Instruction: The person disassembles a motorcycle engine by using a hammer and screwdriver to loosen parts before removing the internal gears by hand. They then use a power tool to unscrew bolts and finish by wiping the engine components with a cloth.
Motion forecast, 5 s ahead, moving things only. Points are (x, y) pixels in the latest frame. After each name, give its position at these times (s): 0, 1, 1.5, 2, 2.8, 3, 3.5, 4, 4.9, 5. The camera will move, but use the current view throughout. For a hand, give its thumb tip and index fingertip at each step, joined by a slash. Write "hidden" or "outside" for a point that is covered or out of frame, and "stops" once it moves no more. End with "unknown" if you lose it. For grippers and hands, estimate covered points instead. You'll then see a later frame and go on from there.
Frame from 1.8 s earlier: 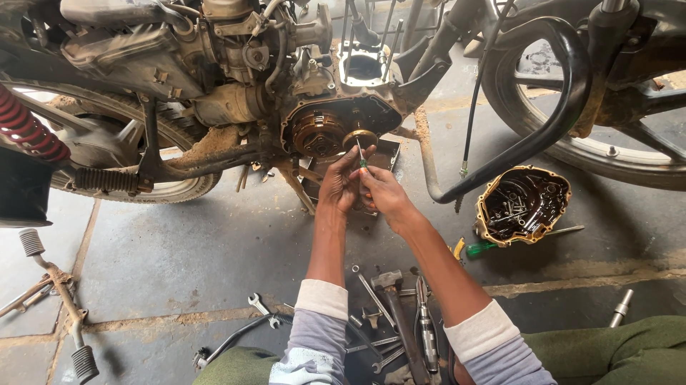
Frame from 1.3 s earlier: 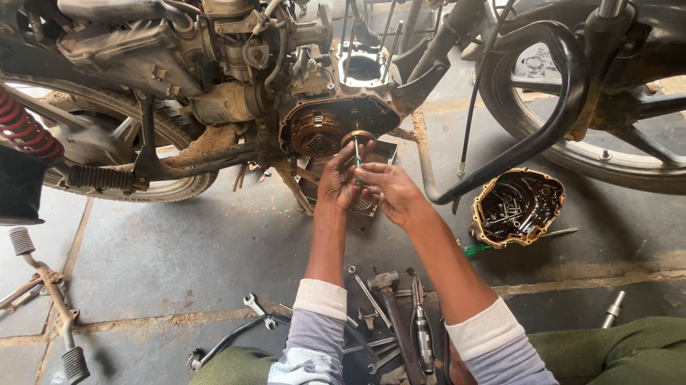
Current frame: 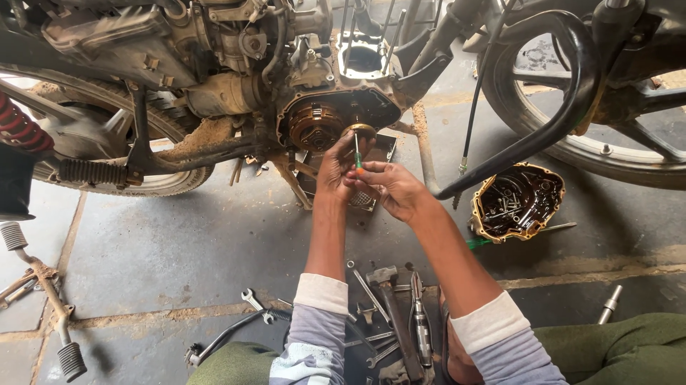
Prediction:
small green-handled screwdriver: (358, 159) (363, 162) (372, 166) (371, 173) (360, 167) (360, 166) (358, 173) (355, 165) stops
left hand: (351, 135)/(358, 134) (353, 137)/(361, 136) (344, 131)/(352, 131) (350, 149)/(364, 145) (348, 150)/(354, 151) (352, 150)/(355, 149) (351, 149)/(351, 153) (352, 146)/(351, 141) (355, 140)/(353, 143) (355, 139)/(353, 143)
right hand: (362, 172)/(352, 170) (364, 164)/(352, 164) (360, 180)/(359, 174) (370, 171)/(373, 173) (361, 167)/(352, 164) (363, 167)/(356, 161) (361, 165)/(351, 164) (357, 176)/(352, 174) stops

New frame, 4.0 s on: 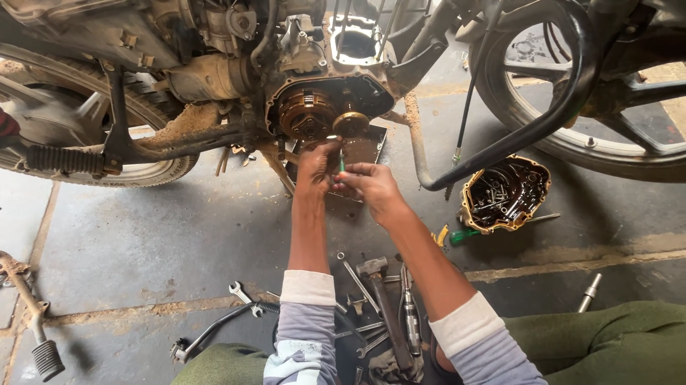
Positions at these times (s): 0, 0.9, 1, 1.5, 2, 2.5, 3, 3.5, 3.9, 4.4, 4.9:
small green-handled screwdriver: (342, 163) (342, 164) (341, 163) (343, 160) (350, 166) (354, 167) (364, 164) (343, 178) (328, 181) (335, 180) (336, 179)
left hand: (339, 143)/(337, 137) (342, 136)/(340, 139) (341, 135)/(340, 139) (344, 134)/(342, 137) (349, 133)/(349, 139) (362, 129)/(362, 132) (363, 129)/(360, 131) (334, 149)/(336, 146) (331, 177)/(324, 181) (334, 180)/(336, 189) (340, 178)/(340, 190)
right hand: (344, 173)/(338, 172) (342, 168)/(338, 169) (338, 168)/(339, 170) (337, 166)/(343, 171) (346, 159)/(347, 166) (353, 156)/(353, 158) (365, 154)/(365, 151) (344, 164)/(346, 165) (331, 165)/(331, 168) (333, 166)/(331, 167) (329, 160)/(337, 163)

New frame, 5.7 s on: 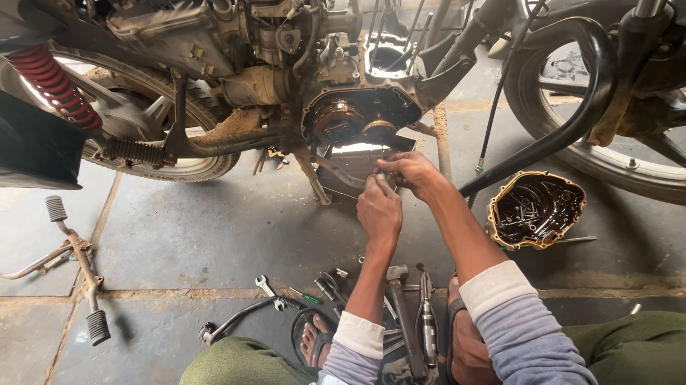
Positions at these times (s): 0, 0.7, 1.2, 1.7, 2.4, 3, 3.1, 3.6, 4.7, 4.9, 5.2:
small green-handled screwdriver: (385, 174) (385, 174) (387, 177) (379, 182) (363, 173) (372, 171) (371, 167) (381, 167) (398, 151) (398, 151) (398, 157)
left hand: (384, 174)/(383, 185) (388, 177)/(387, 187) (392, 182)/(384, 186) (378, 188)/(377, 194) (363, 177)/(367, 165) (355, 158)/(372, 148) (355, 160)/(374, 146) (372, 154)/(386, 149) (396, 146)/(401, 144) (395, 145)/(401, 143) (393, 136)/(400, 140)
right hand: (380, 163)/(377, 166) (386, 150)/(376, 152) (386, 147)/(380, 151) (387, 146)/(384, 147) (389, 150)/(397, 145) (394, 141)/(391, 138) (383, 155)/(381, 152) (391, 173)/(386, 157) (399, 157)/(396, 161) stops

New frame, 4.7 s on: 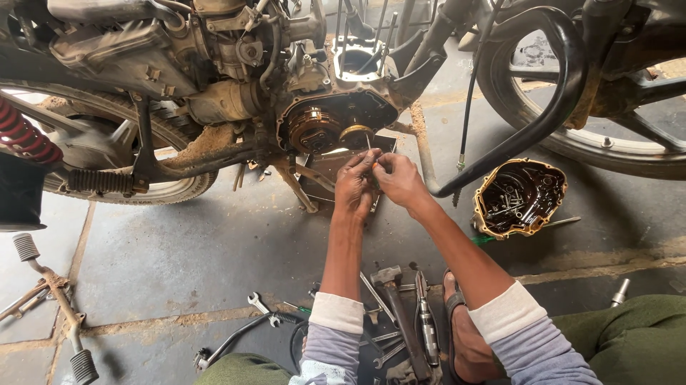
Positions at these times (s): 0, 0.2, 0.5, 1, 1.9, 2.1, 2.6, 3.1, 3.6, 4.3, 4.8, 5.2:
left hand: (370, 154)/(376, 151) (369, 153)/(375, 150) (367, 144)/(374, 147) (368, 143)/(371, 136) (362, 138)/(369, 143) (364, 139)/(370, 144) (361, 136)/(368, 141) (361, 139)/(368, 146) (359, 137)/(365, 141) (367, 150)/(374, 144) (361, 145)/(363, 148) (360, 132)/(369, 133)
right hand: (374, 165)/(371, 169) (373, 164)/(371, 168) (372, 162)/(369, 165) (373, 162)/(370, 165) (371, 168)/(366, 169) (375, 162)/(364, 168) (371, 169)/(362, 170) (366, 171)/(364, 171) (370, 164)/(363, 167) (375, 160)/(366, 171) (372, 162)/(364, 165) (378, 164)/(381, 157)

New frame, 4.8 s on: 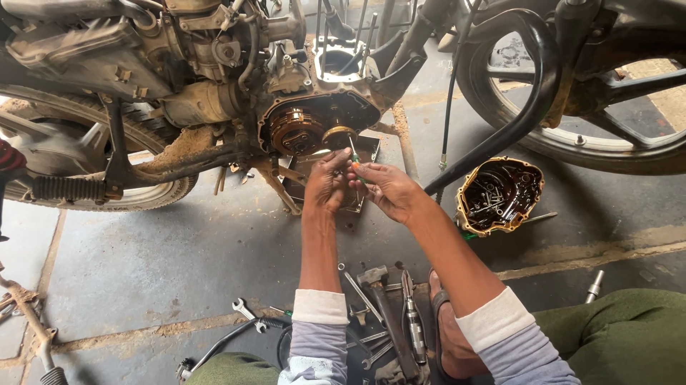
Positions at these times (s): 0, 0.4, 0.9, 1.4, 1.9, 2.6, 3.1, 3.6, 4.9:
small green-handled screwdriver: (356, 161) (368, 157) (393, 168) (421, 195) (441, 226) (617, 265) hidden hidden hidden
left hand: (346, 149)/(348, 152) (345, 135)/(353, 136) (345, 137)/(349, 137) (341, 137)/(350, 136) (341, 137)/(348, 139) (345, 138)/(351, 140) (415, 198)/(415, 197) (475, 246)/(478, 245) (328, 138)/(334, 127)
right hand: (358, 166)/(350, 169) (364, 168)/(366, 160) (387, 171)/(388, 179) (419, 201)/(422, 212) (439, 228)/(447, 238) (619, 265)/(631, 272) (538, 279)/(532, 280) (471, 236)/(461, 241) (362, 159)/(358, 172)

